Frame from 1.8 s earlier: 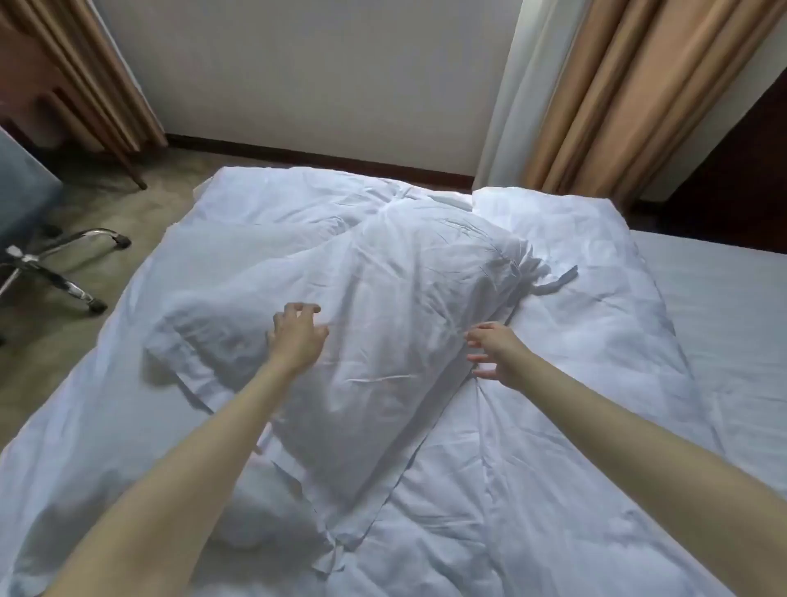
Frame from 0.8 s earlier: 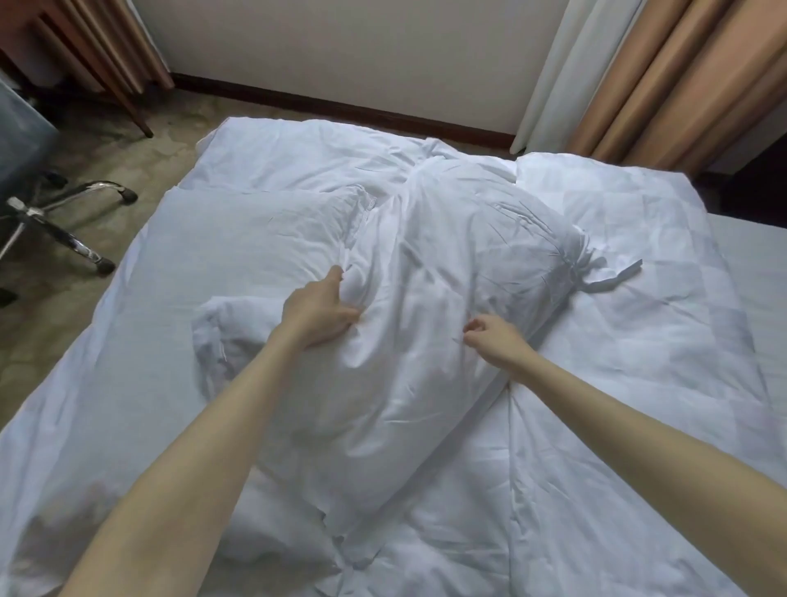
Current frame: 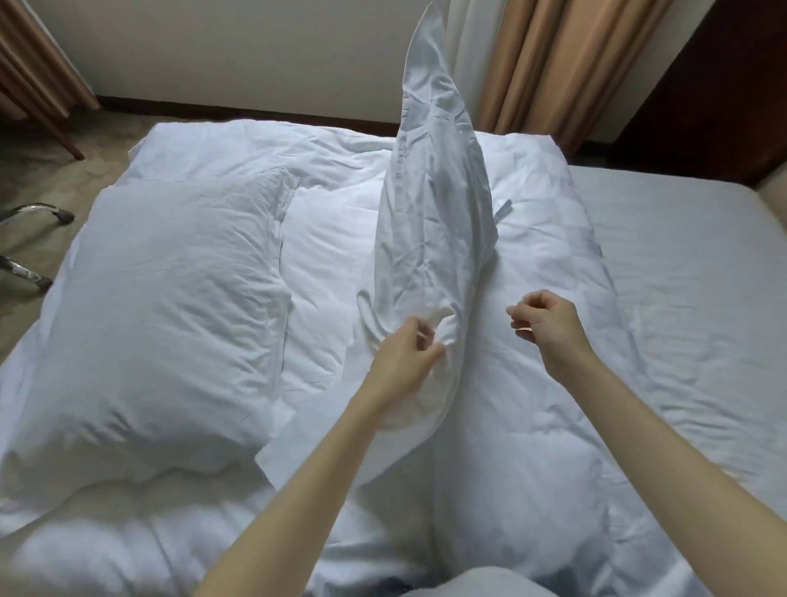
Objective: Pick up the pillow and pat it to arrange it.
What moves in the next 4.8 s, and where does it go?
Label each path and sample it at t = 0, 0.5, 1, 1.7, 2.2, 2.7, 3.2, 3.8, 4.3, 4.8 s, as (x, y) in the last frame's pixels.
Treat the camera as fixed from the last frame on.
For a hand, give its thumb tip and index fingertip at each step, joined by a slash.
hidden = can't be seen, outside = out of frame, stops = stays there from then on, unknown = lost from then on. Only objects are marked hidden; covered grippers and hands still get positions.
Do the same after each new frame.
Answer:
white pillow with wide flanged edge: (424, 271) (472, 335) (502, 359) (505, 358) (502, 397) (562, 502) (694, 573) (747, 592) outside outside
left hand: (440, 345)/(433, 342) (395, 330)/(401, 320) (424, 325)/(392, 317) (450, 296)/(420, 305) (454, 328)/(436, 336) (503, 445)/(477, 433) (598, 490)/(567, 463) (633, 494)/(632, 497) outside outside
right hand: (509, 312)/(521, 311) (520, 320)/(531, 316) (535, 355)/(561, 374) (536, 378)/(542, 380) (555, 412)/(558, 421) (646, 495)/(643, 483) outside outside outside outside

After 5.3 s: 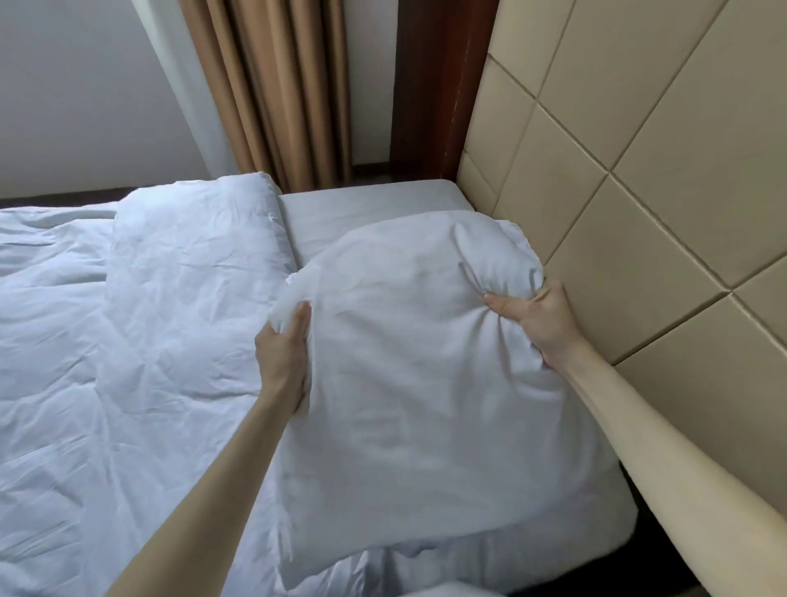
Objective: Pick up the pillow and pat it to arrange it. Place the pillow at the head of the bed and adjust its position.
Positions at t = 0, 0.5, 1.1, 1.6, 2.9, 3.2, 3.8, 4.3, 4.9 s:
white pillow with wide flanged edge: (418, 369) (447, 251) (516, 175) (493, 218) (491, 210) stops
left hand: (306, 303)/(307, 307) (329, 188)/(324, 206) (428, 161)/(418, 157) (415, 199)/(419, 202) (436, 173)/(450, 178) (413, 182)/(433, 184) (366, 237)/(394, 234) (289, 394)/(310, 382) outside/(144, 589)
right hand: (481, 299)/(487, 302) (477, 137)/(485, 139) (514, 85)/(538, 67) (530, 173)/(545, 161) (568, 151)/(559, 152) (541, 162)/(535, 167) (502, 234)/(498, 234) (449, 346)/(441, 349) (292, 503)/(279, 509)

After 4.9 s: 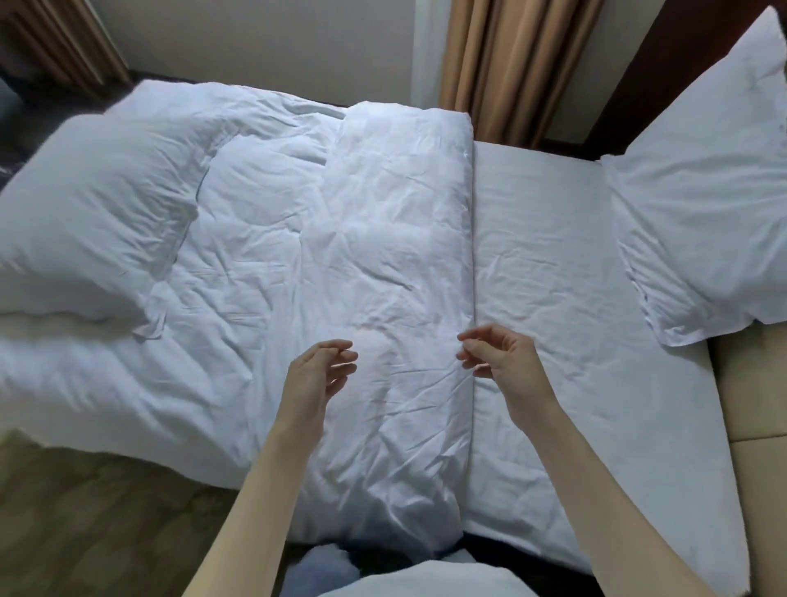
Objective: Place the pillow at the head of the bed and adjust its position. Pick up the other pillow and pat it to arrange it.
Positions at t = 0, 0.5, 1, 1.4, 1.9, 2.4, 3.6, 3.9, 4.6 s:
plump white pillow: (98, 215) (98, 215) (98, 215) (98, 215) (98, 215) (95, 212) (111, 217) (103, 204) (148, 208)
left hand: (335, 353)/(353, 346) (148, 321)/(162, 313) (96, 309)/(114, 301) (88, 287)/(103, 276) (19, 207)/(32, 198) (7, 178)/(3, 182) (21, 171)/(35, 190) (3, 137)/(28, 159) (34, 120)/(68, 145)
right hand: (465, 345)/(459, 341) (255, 322)/(245, 315) (224, 283)/(217, 276) (193, 261)/(188, 251) (104, 201)/(115, 194) (100, 176)/(145, 184) (138, 147)/(140, 168) (137, 126)/(132, 144) (170, 96)/(188, 137)

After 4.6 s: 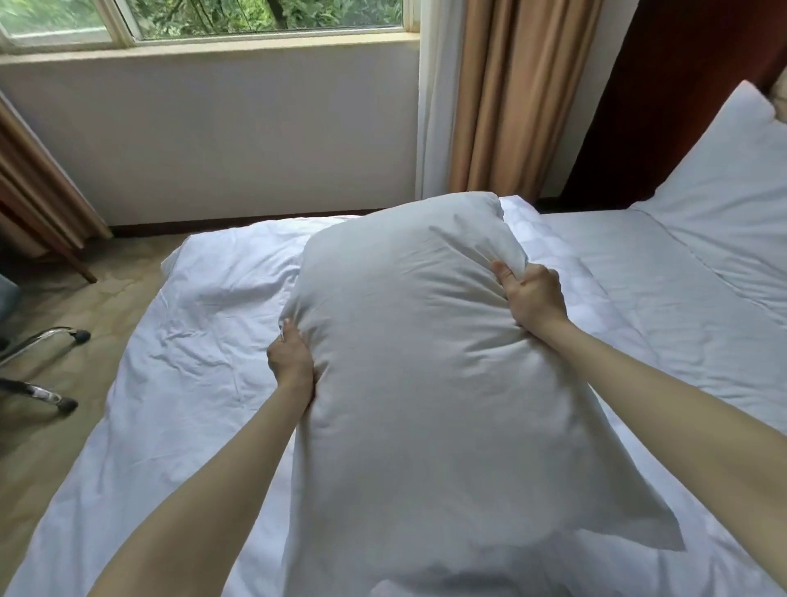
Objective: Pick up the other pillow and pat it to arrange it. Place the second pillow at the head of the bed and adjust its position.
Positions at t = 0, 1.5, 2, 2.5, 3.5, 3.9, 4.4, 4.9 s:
plump white pillow: (430, 375) (779, 396) outside outside outside outside outside outside
left hand: (285, 318)/(295, 332) (605, 305)/(627, 340) outside outside outside outside outside outside
right hand: (495, 259)/(517, 293) outside outside outside outside outside outside outside

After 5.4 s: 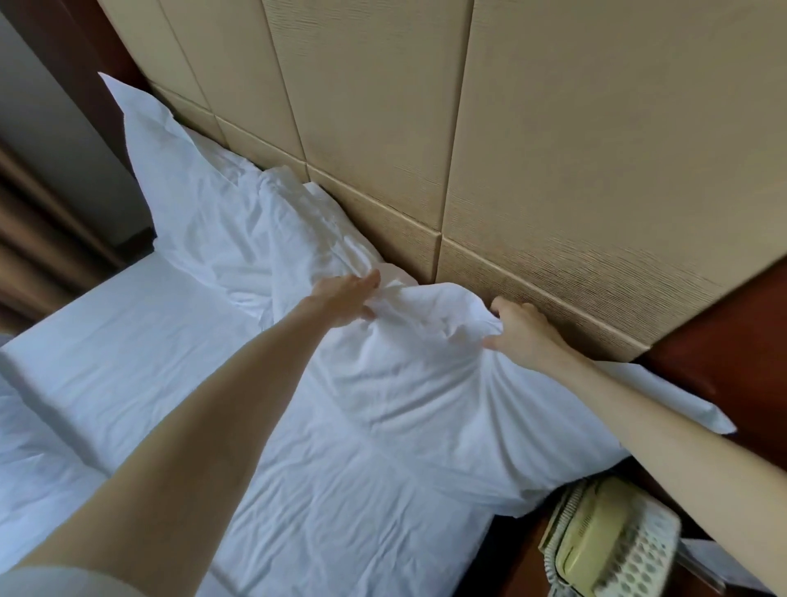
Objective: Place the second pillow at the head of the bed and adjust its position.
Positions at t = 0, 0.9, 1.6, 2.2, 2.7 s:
plump white pillow: (424, 369) (438, 362) (446, 359) (443, 370) (439, 376)
left hand: (372, 308)/(367, 291) (394, 299)/(374, 292) (373, 229)/(368, 236) (386, 277)/(388, 262) (322, 285)/(336, 289)
right hand: (483, 340)/(498, 329) (495, 292)/(537, 311) (512, 273)/(543, 301) (526, 346)/(515, 340) (462, 314)/(458, 318)

